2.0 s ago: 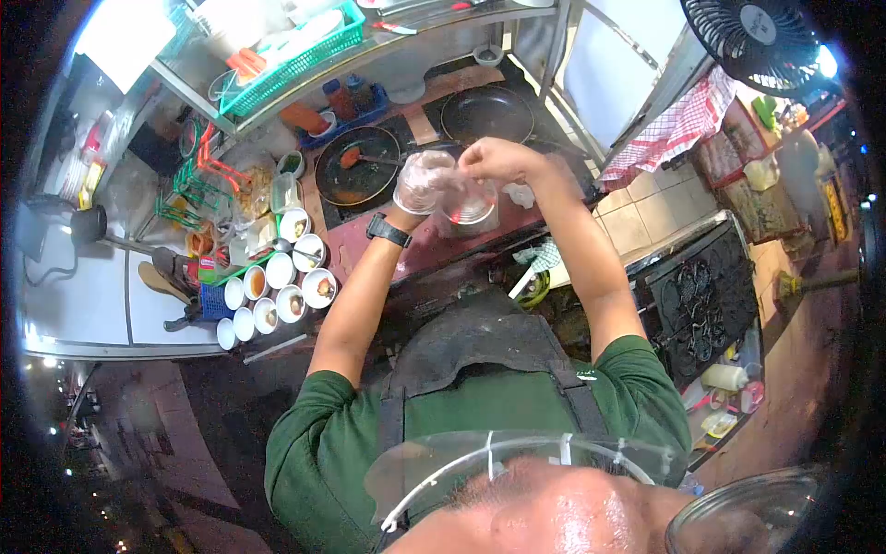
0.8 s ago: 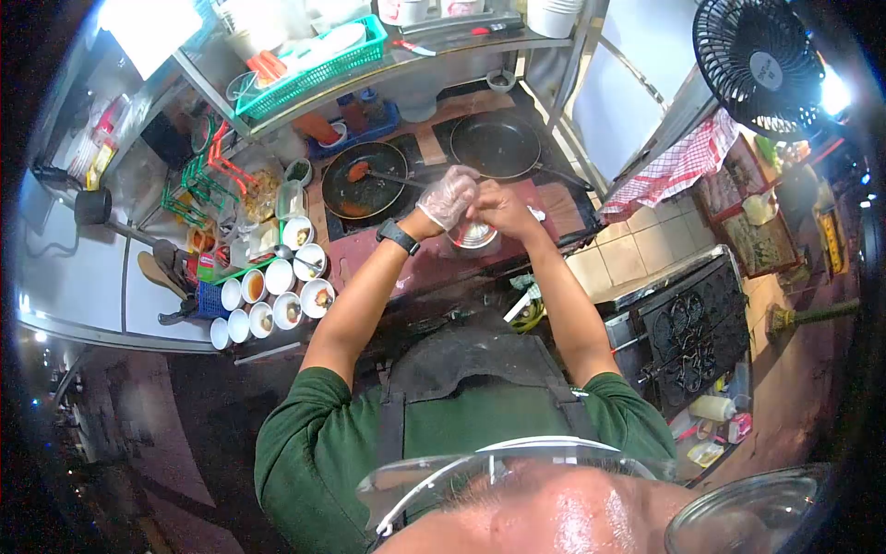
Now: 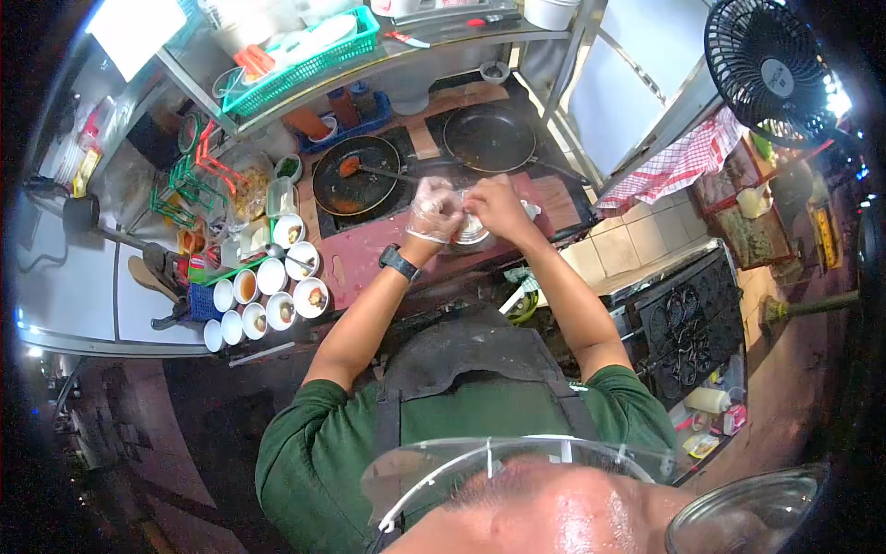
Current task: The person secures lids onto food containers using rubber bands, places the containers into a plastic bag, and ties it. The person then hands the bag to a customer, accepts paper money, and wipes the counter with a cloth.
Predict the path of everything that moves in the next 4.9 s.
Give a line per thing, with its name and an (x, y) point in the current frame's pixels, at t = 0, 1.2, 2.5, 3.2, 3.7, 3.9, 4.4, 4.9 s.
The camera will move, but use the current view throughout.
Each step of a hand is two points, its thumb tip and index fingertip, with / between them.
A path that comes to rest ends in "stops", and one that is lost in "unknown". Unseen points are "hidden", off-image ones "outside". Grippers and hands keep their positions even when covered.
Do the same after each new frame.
translucent plastic bag: hidden hidden hidden (296, 206) (261, 240) (271, 272) (314, 254) (296, 250)
left hand: (461, 209)/(454, 206) (467, 213)/(463, 207) (442, 205)/(414, 183) (343, 228)/(348, 230) (301, 281)/(293, 222) (312, 281)/(302, 228) (280, 258)/(280, 227) (233, 269)/(231, 235)
right hand: (463, 202)/(467, 200) (468, 203)/(472, 203) outside (319, 161)/(281, 149) (305, 260)/(310, 241) (303, 284)/(301, 249) (362, 260)/(382, 240) (373, 265)/(381, 231)

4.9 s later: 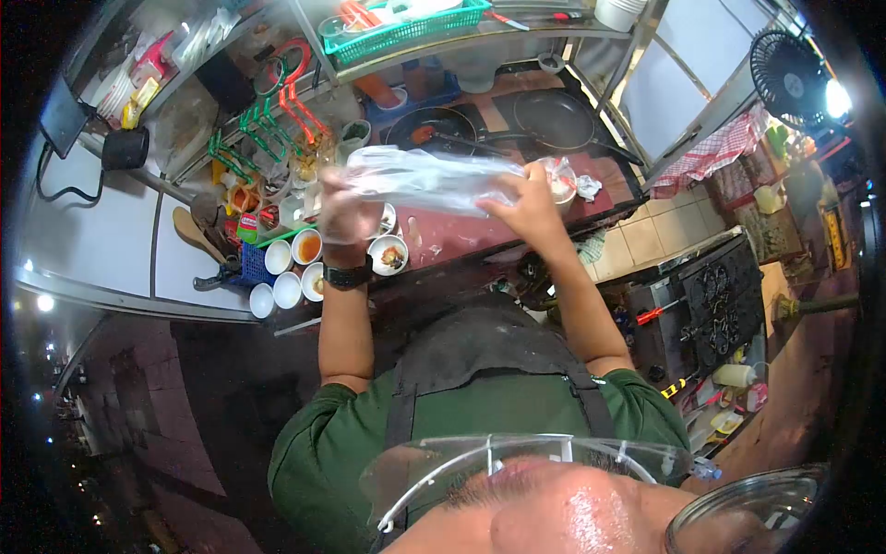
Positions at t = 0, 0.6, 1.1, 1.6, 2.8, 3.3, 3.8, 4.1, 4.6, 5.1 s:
lidded paper food cup: (558, 183) (558, 183) (536, 192) (531, 196) (457, 208) (471, 205) stops
translucent plastic bag: (429, 180) (450, 186) (426, 182) (440, 179) (458, 216) (471, 202) (467, 190) stops
left hand: (347, 197)/(349, 162) (417, 201)/(411, 180) (404, 219)/(386, 185) (428, 210)/(399, 187) (456, 244)/(450, 197) (457, 211)/(447, 172) (390, 110)/(375, 90) (291, 105)/(277, 89) (232, 148)/(225, 136) (223, 124)/(219, 117)
right hand: (488, 209)/(496, 178) (497, 208)/(504, 176) (547, 214)/(520, 157) (552, 210)/(521, 169) (481, 211)/(452, 185) (513, 162)/(513, 141) (296, 40)/(288, 35) (177, 9)/(182, 5) outside (169, 35)/(162, 37)

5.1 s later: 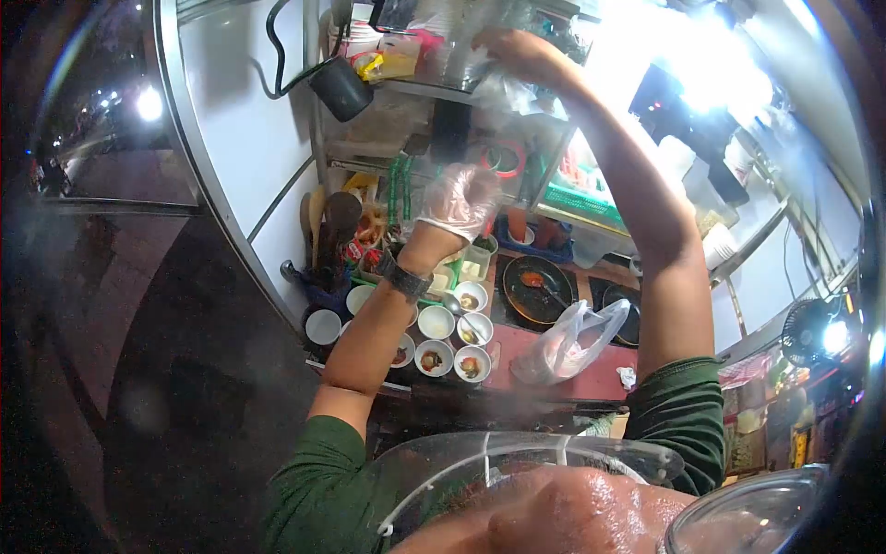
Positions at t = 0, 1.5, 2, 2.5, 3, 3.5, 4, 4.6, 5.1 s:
left hand: (497, 188)/(490, 177) (575, 330)/(574, 324) (593, 321)/(591, 320) (588, 321)/(583, 321) (598, 298)/(593, 295) (585, 320)/(595, 302) (579, 328)/(586, 324) (592, 314)/(587, 306) (601, 325)/(598, 314)
right hand: (484, 56)/(472, 48) (579, 317)/(596, 298) (587, 317)/(599, 297) (619, 303)/(621, 301) (607, 327)/(611, 324) (578, 314)/(580, 319) (586, 314)/(588, 309) (595, 324)/(598, 317) (612, 324)/(617, 313)

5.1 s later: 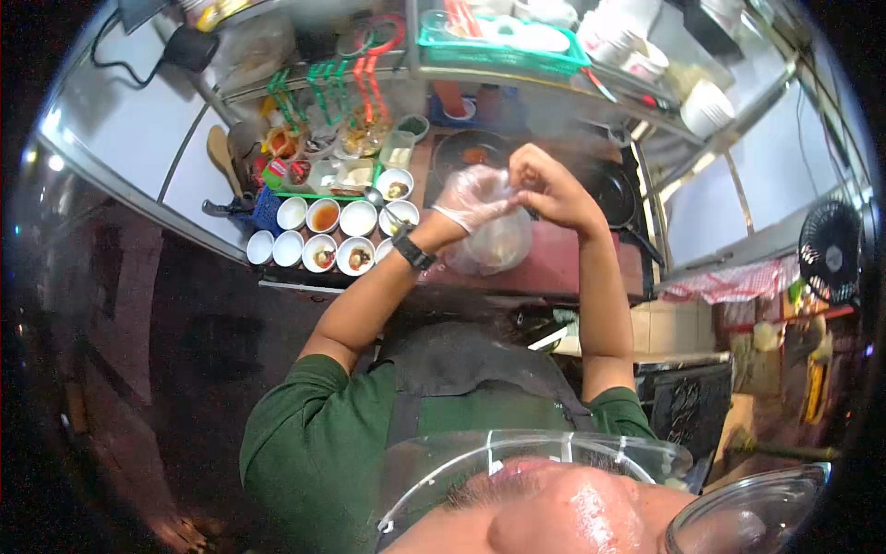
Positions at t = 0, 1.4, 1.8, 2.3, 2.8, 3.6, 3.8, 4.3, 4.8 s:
thin rubber band: hidden hidden hidden (500, 136) (518, 187) hidden hidden hidden hidden
left hand: (511, 200)/(510, 186) (512, 207)/(500, 200) (369, 88)/(347, 73) (430, 171)/(428, 141) (439, 258)/(459, 178) (444, 278)/(466, 211) (451, 279)/(464, 217) (458, 258)/(456, 219) (495, 193)/(495, 190)
right hand: (517, 197)/(519, 181) outside (373, 51)/(376, 43) (562, 182)/(580, 170) (538, 262)/(558, 206) (507, 286)/(527, 236) (501, 282)/(517, 234) (533, 248)/(540, 234) (519, 188)/(519, 177)

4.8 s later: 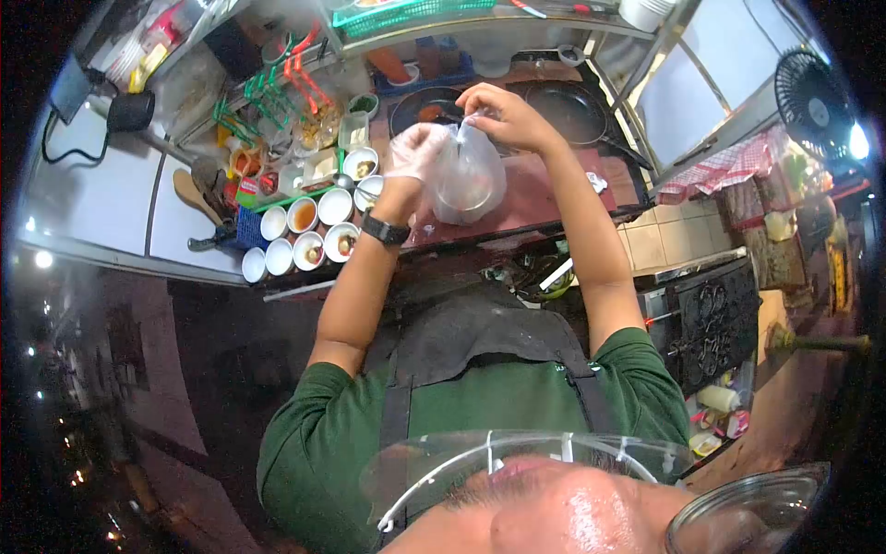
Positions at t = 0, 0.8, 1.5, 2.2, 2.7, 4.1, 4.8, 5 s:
lidded paper food cup: (467, 190) (467, 190) (467, 190) (532, 364) hidden outside outside outside
translucent plastic bag: (465, 176) (468, 177) (469, 183) (548, 371) (499, 526) outside outside outside
left hand: (445, 136)/(446, 133) (447, 140)/(431, 118) (379, 168)/(375, 164) (518, 310)/(544, 326) (507, 479)/(500, 488) outside outside outside
right hand: (469, 124)/(465, 114) (449, 137)/(445, 129) (432, 145)/(459, 151) (621, 521)/(614, 459) outside unknown

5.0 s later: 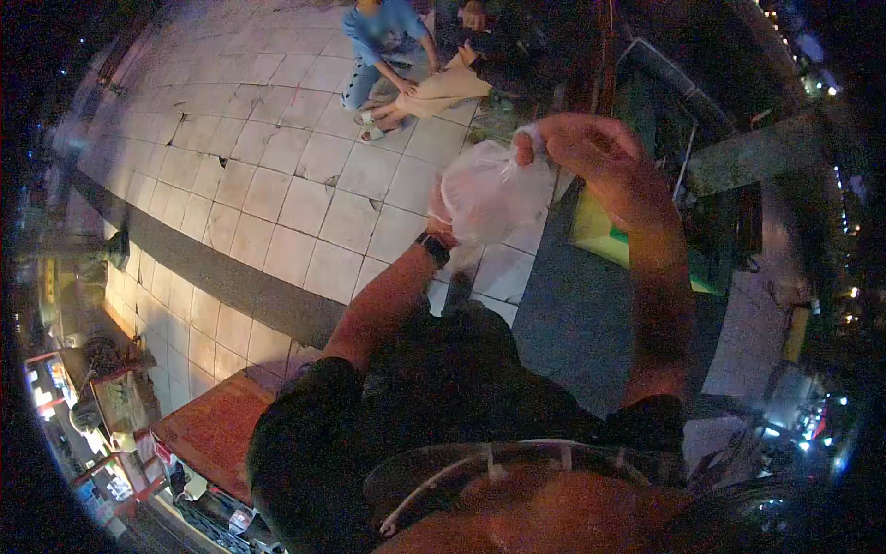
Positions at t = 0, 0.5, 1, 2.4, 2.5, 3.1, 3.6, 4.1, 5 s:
lidded paper food cup: (485, 198) (465, 190) (452, 181) (447, 172) (441, 170) (423, 165) (411, 173) (437, 175) (473, 188)
translucent plastic bag: (493, 191) (470, 183) (458, 172) (451, 162) (445, 159) (423, 155) (409, 165) (440, 166) (477, 181)
left hand: (431, 167)/(488, 161) (415, 167)/(459, 157) (398, 162)/(436, 144) (400, 155)/(434, 138) (394, 155)/(429, 138) (403, 159)/(416, 138) (359, 163)/(405, 143) (399, 165)/(435, 152) (465, 185)/(487, 166)
right hand: (552, 144)/(528, 145) (512, 130)/(493, 138) (489, 103)/(480, 122) (464, 94)/(457, 111) (460, 91)/(452, 108) (428, 83)/(423, 100) (405, 99)/(408, 120) (447, 114)/(447, 129) (508, 136)/(497, 149)

